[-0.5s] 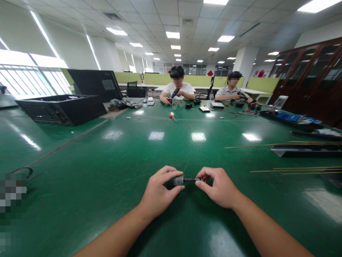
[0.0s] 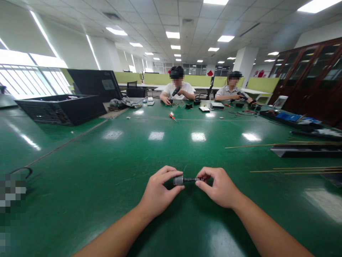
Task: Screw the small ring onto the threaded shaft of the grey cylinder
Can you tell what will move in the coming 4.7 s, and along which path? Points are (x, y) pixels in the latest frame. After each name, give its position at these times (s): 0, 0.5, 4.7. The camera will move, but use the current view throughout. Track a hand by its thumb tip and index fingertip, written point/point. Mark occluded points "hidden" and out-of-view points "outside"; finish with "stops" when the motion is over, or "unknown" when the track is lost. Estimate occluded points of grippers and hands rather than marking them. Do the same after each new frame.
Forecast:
grey cylinder with threaded shaft: (180, 180) (179, 179) (110, 197)
left hand: (181, 186)/(184, 175) (181, 183)/(183, 174) (122, 205)/(122, 192)
right hand: (197, 182)/(197, 183) (198, 181)/(198, 182) (189, 230)/(176, 200)

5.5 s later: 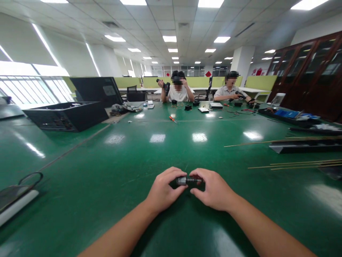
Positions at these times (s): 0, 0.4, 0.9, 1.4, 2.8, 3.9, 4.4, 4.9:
right hand: (194, 191)/(190, 180) (195, 188)/(191, 180) (195, 186)/(192, 184) (195, 188)/(193, 187) (196, 187)/(195, 188) stops

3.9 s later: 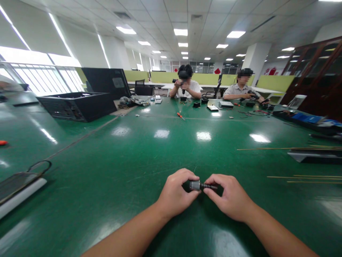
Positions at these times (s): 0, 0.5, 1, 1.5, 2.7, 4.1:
grey cylinder with threaded shaft: (196, 185) (196, 184) (194, 183) (194, 182) (191, 179) (189, 176)
small ring: (205, 186) (206, 186) (206, 185) (206, 184) (207, 181) (213, 180)
left hand: (197, 191)/(200, 181) (197, 189)/(199, 181) (196, 187)/(199, 180) (196, 185)/(198, 178) (194, 183)/(196, 176) (192, 180)/(193, 173)
right hand: (207, 190)/(206, 191) (207, 190)/(206, 190) (207, 189)/(206, 190) (207, 188)/(205, 188) (206, 186)/(204, 186) (209, 182)/(207, 185)

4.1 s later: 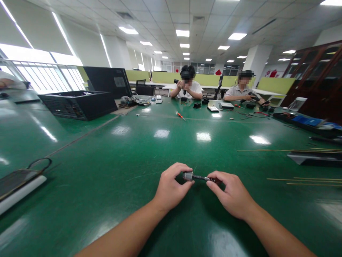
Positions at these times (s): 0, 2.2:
left hand: (191, 180)/(193, 173) (151, 199)/(149, 183)
right hand: (209, 182)/(206, 185) (213, 176)/(203, 182)

